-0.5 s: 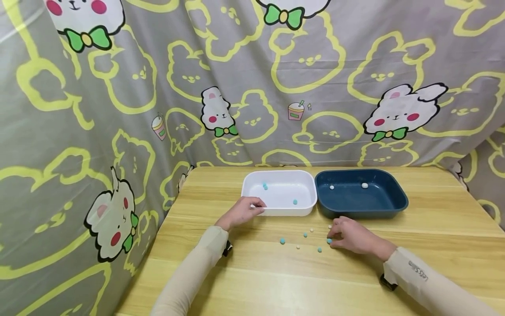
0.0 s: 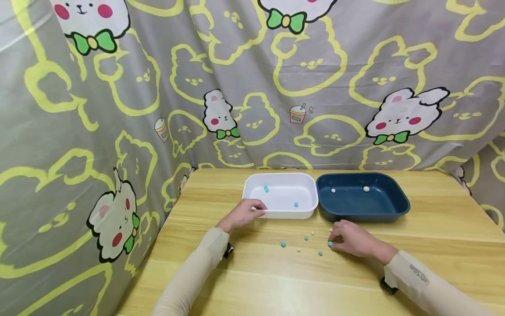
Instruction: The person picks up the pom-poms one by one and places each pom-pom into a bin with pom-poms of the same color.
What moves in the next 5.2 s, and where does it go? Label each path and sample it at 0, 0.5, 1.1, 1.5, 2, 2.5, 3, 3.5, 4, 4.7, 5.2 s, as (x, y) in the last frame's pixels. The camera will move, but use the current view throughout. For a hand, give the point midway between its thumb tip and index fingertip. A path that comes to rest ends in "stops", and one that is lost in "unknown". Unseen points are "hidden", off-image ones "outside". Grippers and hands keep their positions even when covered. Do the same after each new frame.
large blue pom-pom: (331, 244) (332, 238) (331, 229) (326, 220) (318, 205) (313, 198) (312, 195) (311, 193) (309, 190) (306, 187) (304, 185)
right hand: (332, 248) (333, 243) (332, 233) (327, 224) (319, 209) (315, 202) (313, 199) (313, 196) (311, 193) (307, 190) (305, 187)

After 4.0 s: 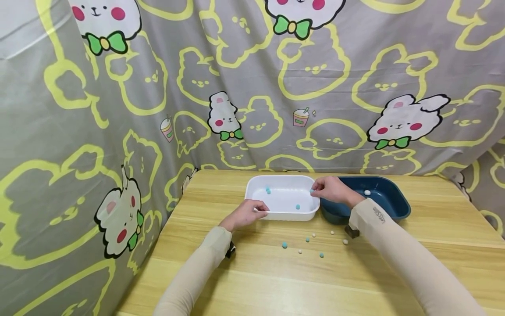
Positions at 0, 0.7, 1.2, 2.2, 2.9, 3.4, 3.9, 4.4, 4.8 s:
right hand: (313, 194) (310, 192) (307, 189) (306, 185) (314, 196) (322, 216) (327, 242) (322, 257) (322, 260)

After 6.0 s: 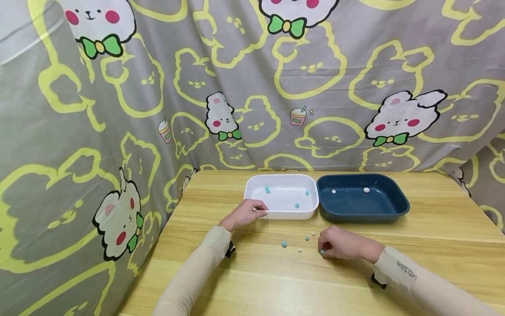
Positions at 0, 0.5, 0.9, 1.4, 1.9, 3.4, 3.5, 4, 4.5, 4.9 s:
small blue pom-pom: (322, 252) (321, 246) (322, 237) (322, 227) (319, 217) (313, 200) (312, 199) (309, 194) (306, 190) (304, 188)
right hand: (323, 257) (322, 250) (322, 240) (321, 231) (320, 221) (313, 202) (313, 201) (312, 196) (307, 192) (305, 191)

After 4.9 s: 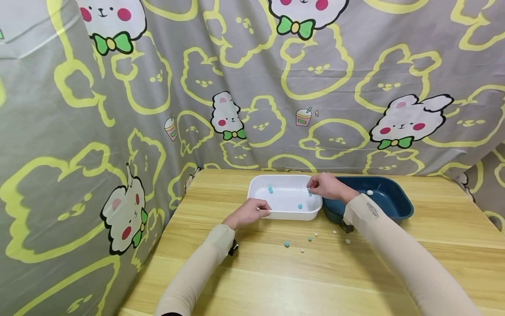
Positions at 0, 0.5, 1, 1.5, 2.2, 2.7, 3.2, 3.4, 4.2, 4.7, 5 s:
small blue pom-pom: (309, 189) (307, 186) (306, 184) (303, 184) (292, 192) stops
right hand: (310, 191) (308, 189) (307, 186) (303, 186) (303, 186) (307, 195) (315, 213) (315, 221) (313, 240) stops

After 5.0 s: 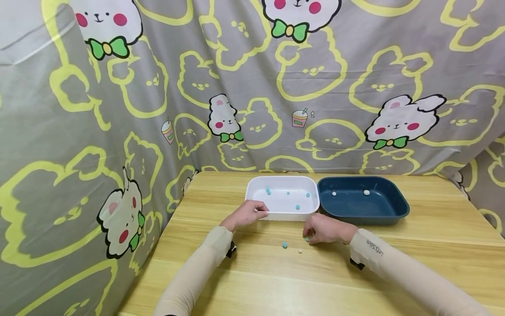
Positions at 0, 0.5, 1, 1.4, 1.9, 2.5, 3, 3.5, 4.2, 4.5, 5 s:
small blue pom-pom: (308, 240) (307, 240) (307, 239) (306, 239) (307, 237) (308, 231) (306, 224) (305, 217) (305, 210) (305, 208) (303, 202)
right hand: (308, 243) (308, 243) (308, 243) (308, 243) (308, 241) (308, 234) (305, 227) (305, 220) (305, 213) (305, 211) (303, 204)

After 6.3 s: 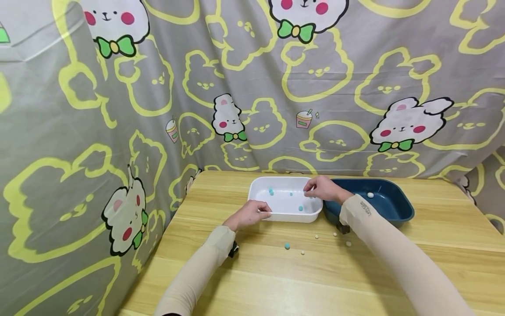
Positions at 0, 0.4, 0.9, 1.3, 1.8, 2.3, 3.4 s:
right hand: (305, 195) (305, 194) (303, 191) (302, 190) (305, 190) (302, 212) (290, 243)

